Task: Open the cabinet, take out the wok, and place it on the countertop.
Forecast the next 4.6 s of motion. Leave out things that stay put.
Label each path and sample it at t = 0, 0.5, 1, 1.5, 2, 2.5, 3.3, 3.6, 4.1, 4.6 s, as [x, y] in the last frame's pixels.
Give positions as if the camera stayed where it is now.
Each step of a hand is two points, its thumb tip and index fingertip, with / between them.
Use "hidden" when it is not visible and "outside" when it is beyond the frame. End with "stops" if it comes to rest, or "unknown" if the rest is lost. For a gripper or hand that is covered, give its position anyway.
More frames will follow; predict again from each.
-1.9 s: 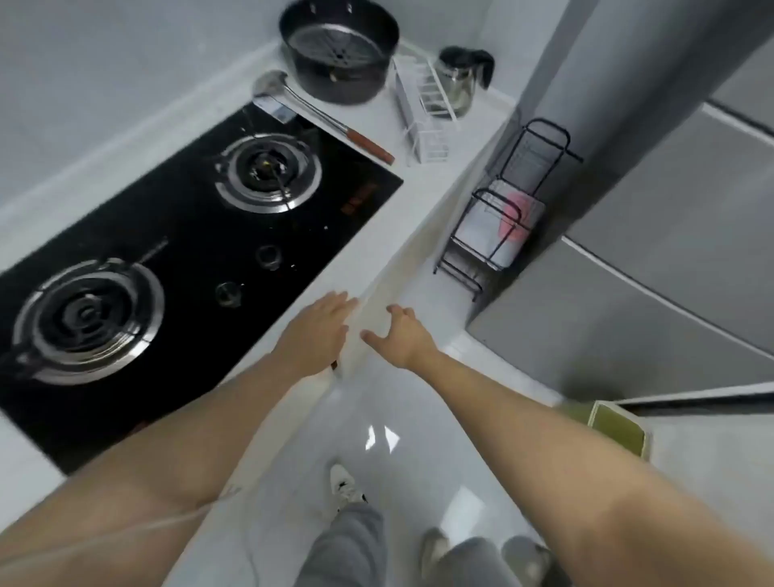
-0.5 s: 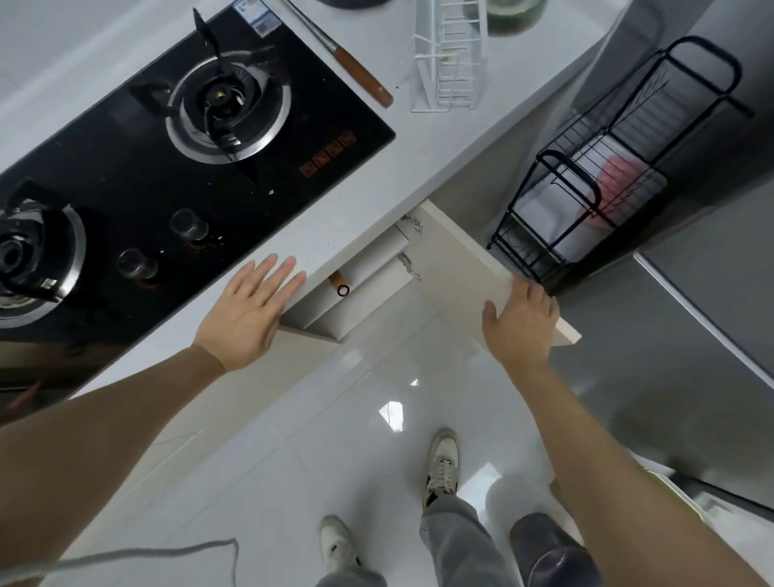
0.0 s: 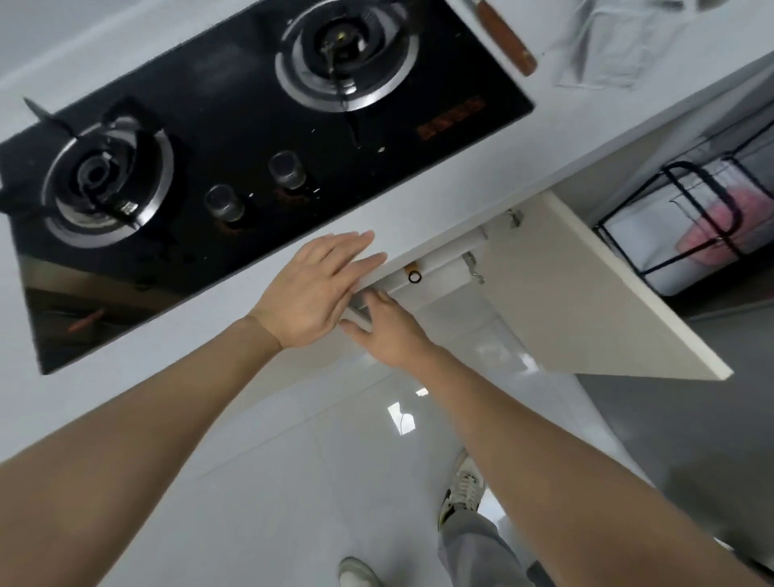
cream cabinet door: [302, 361] [289, 394] [268, 465] [218, 439] stops
black wok with wooden handle: [411, 269] [411, 269] [411, 269] [411, 269] [411, 272] [420, 274] [415, 260] [411, 263] [412, 269] [410, 351]
large glass lid with wooden knob: hidden hidden hidden hidden hidden hidden [415, 256] [410, 256] [410, 259] [410, 342]
left hand: [349, 282]/[373, 252] [335, 298]/[359, 264] [289, 375]/[315, 320] [347, 287]/[366, 249] [390, 256]/[401, 229] [390, 255]/[401, 226] [429, 314]/[435, 306] [456, 302]/[438, 315] [447, 329]/[447, 338] [457, 431]/[454, 445]
right hand: [342, 320]/[356, 294] [333, 411]/[354, 395] outside/[267, 566] [333, 402]/[354, 400] [412, 273]/[409, 278] [444, 326]/[439, 327] [418, 325]/[424, 334] [427, 346]/[435, 353] [428, 382]/[433, 387] [428, 504]/[438, 511]

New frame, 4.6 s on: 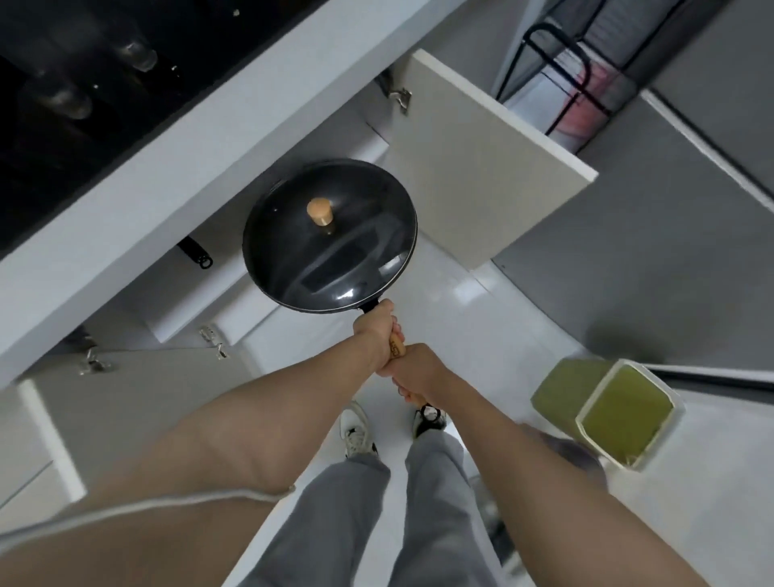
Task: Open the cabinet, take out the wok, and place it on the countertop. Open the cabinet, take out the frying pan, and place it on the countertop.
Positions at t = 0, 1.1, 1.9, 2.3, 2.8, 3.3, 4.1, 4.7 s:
left hand: [396, 310]/[395, 319] outside unknown
right hand: [384, 377]/[392, 377] outside unknown

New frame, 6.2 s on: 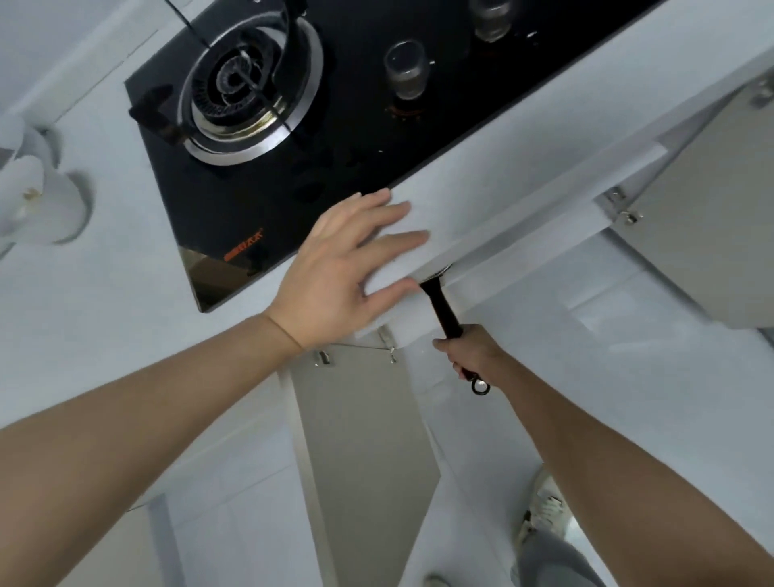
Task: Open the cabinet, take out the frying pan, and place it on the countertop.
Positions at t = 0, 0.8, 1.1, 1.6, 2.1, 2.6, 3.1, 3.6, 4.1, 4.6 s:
cream cabinet door: [714, 218] [714, 218] [714, 218] [714, 218] [714, 218] [714, 218] [714, 218] [714, 218] [714, 218] outside
cream cabinet door: [363, 460] [363, 460] [363, 460] [363, 460] [363, 460] [363, 460] [375, 473] [390, 436] [416, 343] [416, 343]
small black frying pan: [435, 281] [671, 504] outside outside outside outside outside stops
small glass lid with dark knob: hidden [677, 502] outside outside outside outside stops
left hand: [413, 274]/[413, 231] [657, 556]/[689, 453] unknown
right hand: [435, 344]/[448, 348] outside unknown

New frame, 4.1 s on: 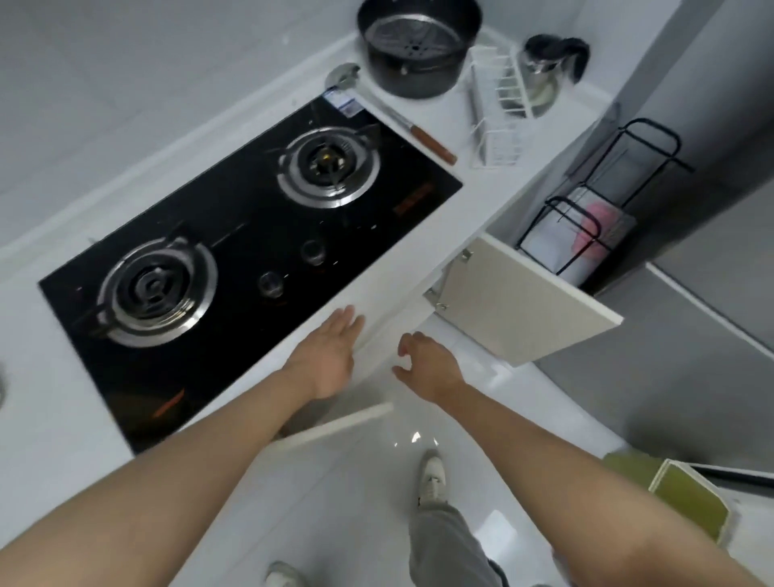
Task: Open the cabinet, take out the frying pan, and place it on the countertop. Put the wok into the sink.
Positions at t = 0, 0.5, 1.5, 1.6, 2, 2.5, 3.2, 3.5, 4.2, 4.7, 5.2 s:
cream cabinet door: [520, 303] [516, 304] [405, 377] [405, 377] hidden hidden hidden hidden hidden hidden hidden
left hand: [345, 347]/[360, 307] [389, 307]/[405, 273] [111, 447]/[132, 417] outside outside outside outside outside unknown
right hand: [395, 365]/[404, 354] [539, 299]/[547, 282] [97, 418]/[111, 393] outside outside outside outside outside unknown

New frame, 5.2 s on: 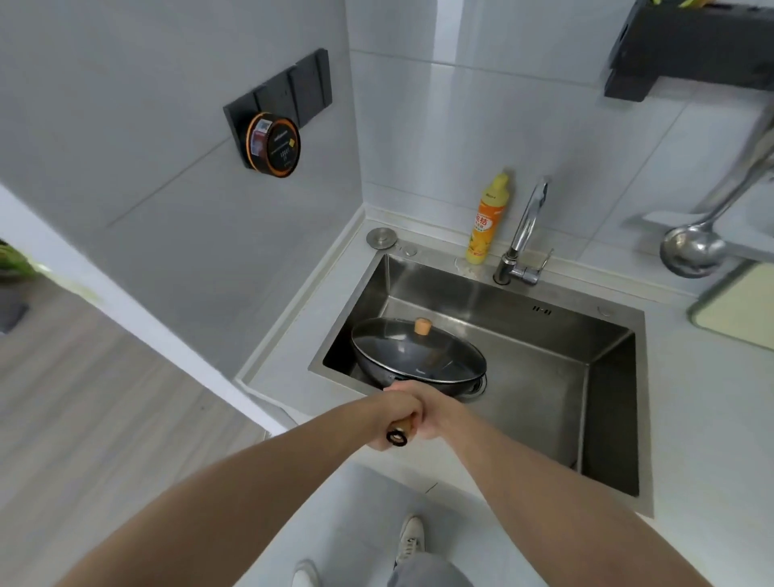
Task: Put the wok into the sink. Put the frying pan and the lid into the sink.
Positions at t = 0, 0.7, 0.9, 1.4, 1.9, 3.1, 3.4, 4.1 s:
small black frying pan: hidden hidden hidden hidden hidden outside [683, 466] [541, 389]
small glass lid with dark knob: hidden hidden hidden hidden hidden outside [669, 441] [521, 328]
left hand: [414, 424]/[417, 420] [390, 423]/[384, 428] [428, 410]/[415, 389] outside unknown
right hand: [382, 399]/[379, 405] [387, 409]/[380, 416] [426, 409]/[413, 413] outside unknown

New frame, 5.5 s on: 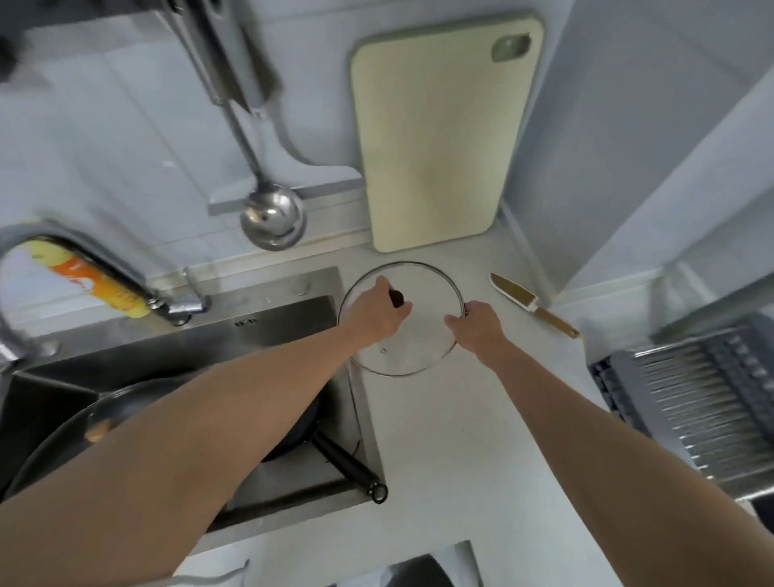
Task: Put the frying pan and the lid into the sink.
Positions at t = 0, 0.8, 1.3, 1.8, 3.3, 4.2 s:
large glass lid with wooden knob: [99, 430] [99, 430] [99, 430] [77, 471] [515, 525] [533, 495]
small glass lid with dark knob: [400, 318] [418, 304] stops
left hand: [410, 302]/[390, 297] [387, 301]/[367, 277] [53, 469]/[36, 471] outside [407, 484]/[414, 489] [338, 470]/[353, 472]
right hand: [447, 319]/[455, 322] [393, 293]/[400, 282] [117, 431]/[133, 405] [86, 447]/[90, 433] [505, 466]/[527, 465] [439, 409]/[458, 388]

